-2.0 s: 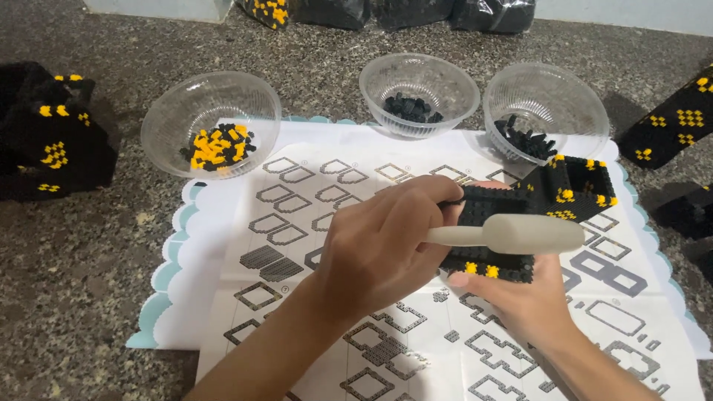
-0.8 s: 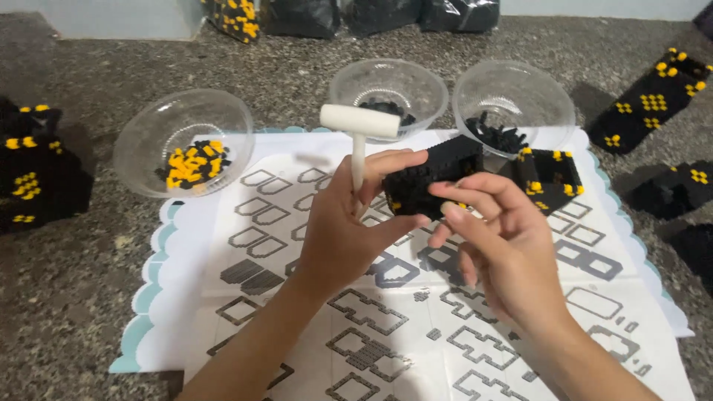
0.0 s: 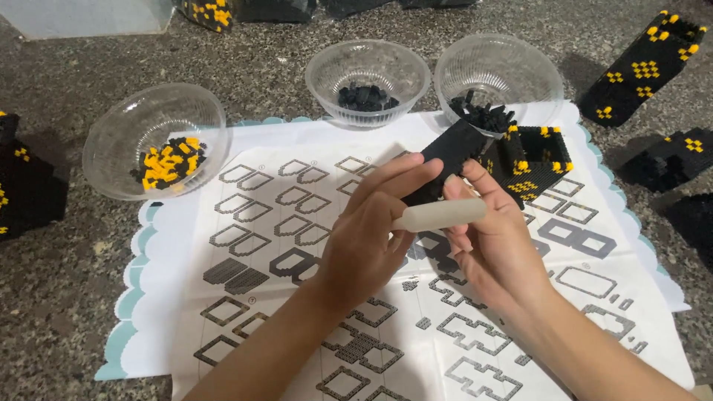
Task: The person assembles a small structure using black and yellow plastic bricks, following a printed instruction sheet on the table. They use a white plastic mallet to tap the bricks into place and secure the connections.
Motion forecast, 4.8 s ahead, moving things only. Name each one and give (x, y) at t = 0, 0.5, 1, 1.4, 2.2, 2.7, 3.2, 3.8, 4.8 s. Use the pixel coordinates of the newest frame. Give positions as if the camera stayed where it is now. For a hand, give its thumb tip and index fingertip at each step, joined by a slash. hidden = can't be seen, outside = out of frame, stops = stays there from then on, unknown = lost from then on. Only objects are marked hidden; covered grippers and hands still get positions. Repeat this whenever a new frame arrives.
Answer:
white plastic mallet: (427, 217) (424, 211) (430, 219) (433, 222) (311, 147) (308, 142) (313, 141) (343, 115) (386, 146)
short hollow black and yellow brick section: (448, 158) (444, 154) (449, 157) (450, 158) (429, 163) (433, 167) (434, 168) (456, 164) (458, 164)
left hand: (422, 209)/(401, 229) (425, 208)/(401, 226) (425, 211)/(402, 230) (425, 212)/(409, 231) (417, 211)/(393, 150) (413, 218)/(391, 154) (414, 217)/(390, 152) (330, 165)/(345, 202) (365, 186)/(366, 200)
right hand: (451, 189)/(463, 170) (443, 199)/(460, 163) (449, 185)/(457, 167) (456, 180)/(461, 164) (501, 152)/(477, 135) (463, 178)/(460, 132) (468, 179)/(476, 139) (452, 191)/(422, 151) (469, 207)/(431, 156)

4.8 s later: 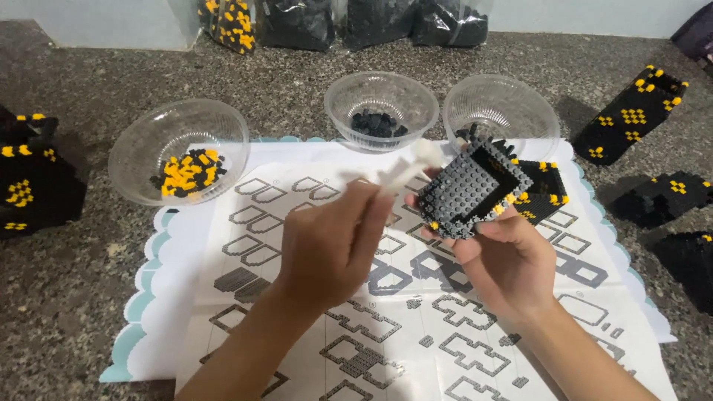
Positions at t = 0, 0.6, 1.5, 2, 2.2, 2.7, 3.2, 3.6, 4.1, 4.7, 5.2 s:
white plastic mallet: (410, 169) (433, 199) (385, 160) (392, 200) hidden hidden hidden (393, 201) (393, 201) hidden hidden
short hollow black and yellow brick section: (471, 189) (481, 194) (468, 193) (449, 206) (437, 213) (442, 215) (441, 218) (444, 219) (446, 218) (433, 216) (421, 197)
left hand: (390, 204)/(387, 216) (401, 227)/(397, 225) (368, 192)/(368, 213) (377, 207)/(389, 201) (387, 208)/(404, 208) (410, 232)/(410, 205) (411, 236)/(422, 219) (408, 232)/(415, 212) (412, 231)/(419, 211) (407, 222)/(410, 235) (420, 236)/(402, 210)
right hand: (481, 229)/(446, 181) (479, 230)/(450, 164) (473, 234)/(446, 174) (468, 238)/(435, 189) (463, 250)/(429, 199) (457, 236)/(442, 171) (438, 224)/(444, 170) (438, 227)/(447, 169) (439, 227)/(450, 167) (428, 235)/(465, 156) (426, 239)/(442, 192)

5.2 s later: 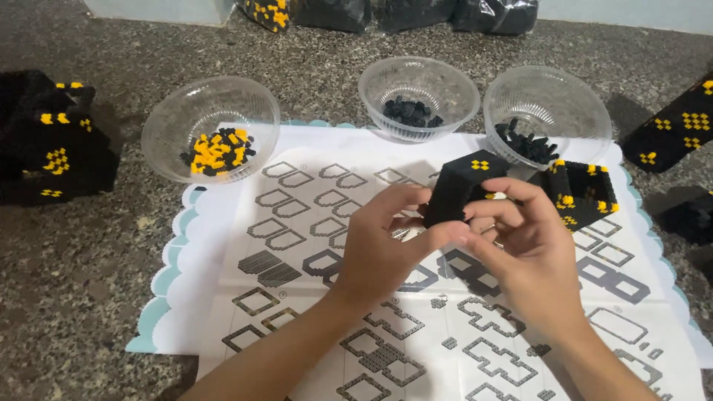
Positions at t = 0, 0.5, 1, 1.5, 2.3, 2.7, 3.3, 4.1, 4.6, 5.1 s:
short hollow black and yellow brick section: (462, 192) (454, 188) (459, 198) (461, 205) (469, 206) (452, 206) (448, 208) (463, 231) (454, 223) (450, 220)
tall black and yellow brick tower: (672, 126) (672, 126) (672, 126) (672, 126) (672, 126) (672, 126) (672, 126) (672, 126) (672, 126) outside
left hand: (461, 232)/(441, 203) (442, 209)/(438, 187) (433, 204)/(441, 183) (443, 215)/(450, 190) (464, 262)/(455, 185) (467, 261)/(447, 174) (464, 254)/(431, 150) (475, 282)/(456, 187) (470, 269)/(445, 177) (468, 266)/(437, 175)
right hand: (463, 236)/(485, 188) (483, 223)/(507, 185) (501, 193)/(504, 175) (495, 205)/(495, 175) (498, 199)/(497, 182) (497, 198)/(482, 183) (477, 210)/(476, 183) (540, 286)/(525, 264) outside (689, 133)/outside

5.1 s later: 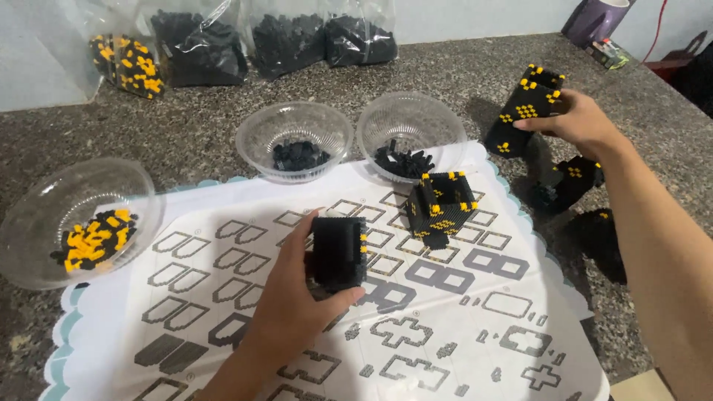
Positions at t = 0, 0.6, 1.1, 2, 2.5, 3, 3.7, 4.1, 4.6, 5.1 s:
short hollow black and yellow brick section: (338, 253) (337, 254) (339, 251) (341, 262) (348, 270) (341, 265) (341, 263) (340, 265) (336, 260) (342, 251)
tall black and yellow brick tower: (526, 111) (564, 100) (579, 123) hidden hidden (559, 133) stops
short hollow black brick section with yellow dots: hidden (504, 133) (504, 133) (507, 130) (525, 112) (480, 257) (513, 269) (517, 249) stops
left hand: (361, 292)/(319, 212) (361, 291)/(318, 213) (360, 289)/(316, 215) (367, 304)/(319, 227) (371, 313)/(323, 232) (369, 306)/(314, 222) (369, 309)/(318, 226) (366, 308)/(319, 227) (364, 301)/(311, 219) (365, 303)/(307, 218)
right hand: (520, 126)/(535, 105) (549, 123)/(563, 107) (559, 142)/(578, 127) (493, 137)/(527, 91) (530, 128)/(507, 120) (499, 299)/(482, 199) (518, 307)/(505, 227) (516, 279)/(509, 209) (385, 265)/(383, 218) (350, 267)/(356, 223)

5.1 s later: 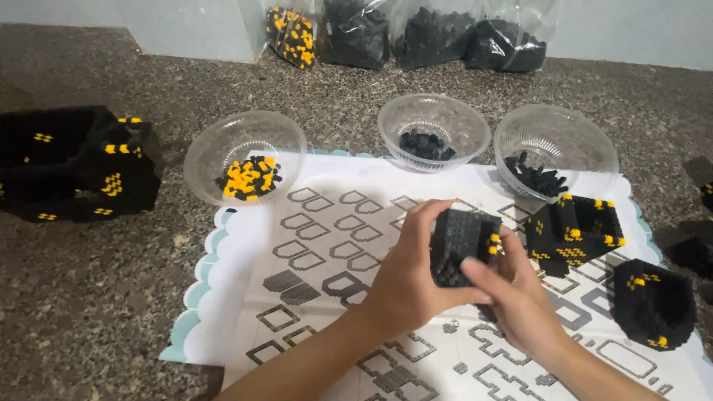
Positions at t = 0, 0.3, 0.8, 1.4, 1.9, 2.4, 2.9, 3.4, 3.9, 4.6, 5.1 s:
short hollow black and yellow brick section: (466, 247) (475, 250) (486, 247) (502, 248) (495, 245) (466, 239) (472, 244) (474, 246) (474, 245) (468, 247) (466, 245)
left hand: (487, 303)/(450, 206) (487, 296)/(459, 210) (458, 215)/(479, 187) (517, 155)/(533, 161) (544, 117)/(514, 139) (442, 221)/(454, 215) (447, 227)/(450, 223) (447, 230)/(450, 225) (445, 227)/(448, 226) (441, 231)/(442, 229) (438, 228)/(442, 226)
right hand: (467, 264)/(475, 225) (448, 284)/(480, 223) (461, 268)/(496, 220) (475, 259)/(515, 229) (470, 263)/(513, 225) (458, 263)/(494, 223) (471, 260)/(498, 255) (471, 264)/(475, 236) (472, 265)/(474, 239) (470, 267)/(481, 246) (465, 266)/(468, 233)

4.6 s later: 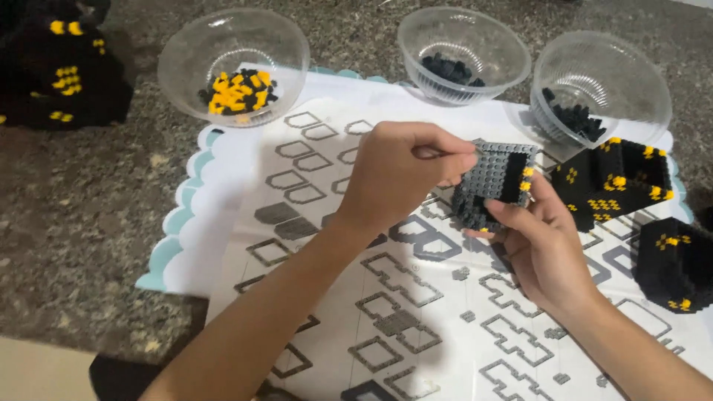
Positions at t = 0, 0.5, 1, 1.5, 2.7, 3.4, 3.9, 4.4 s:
right hand: (494, 206)/(509, 184) (489, 205)/(495, 169) (491, 206)/(491, 170) (490, 206)/(488, 173) (490, 204)/(493, 175) (493, 203)/(495, 170) (492, 204)/(502, 181) (492, 206)/(497, 177)

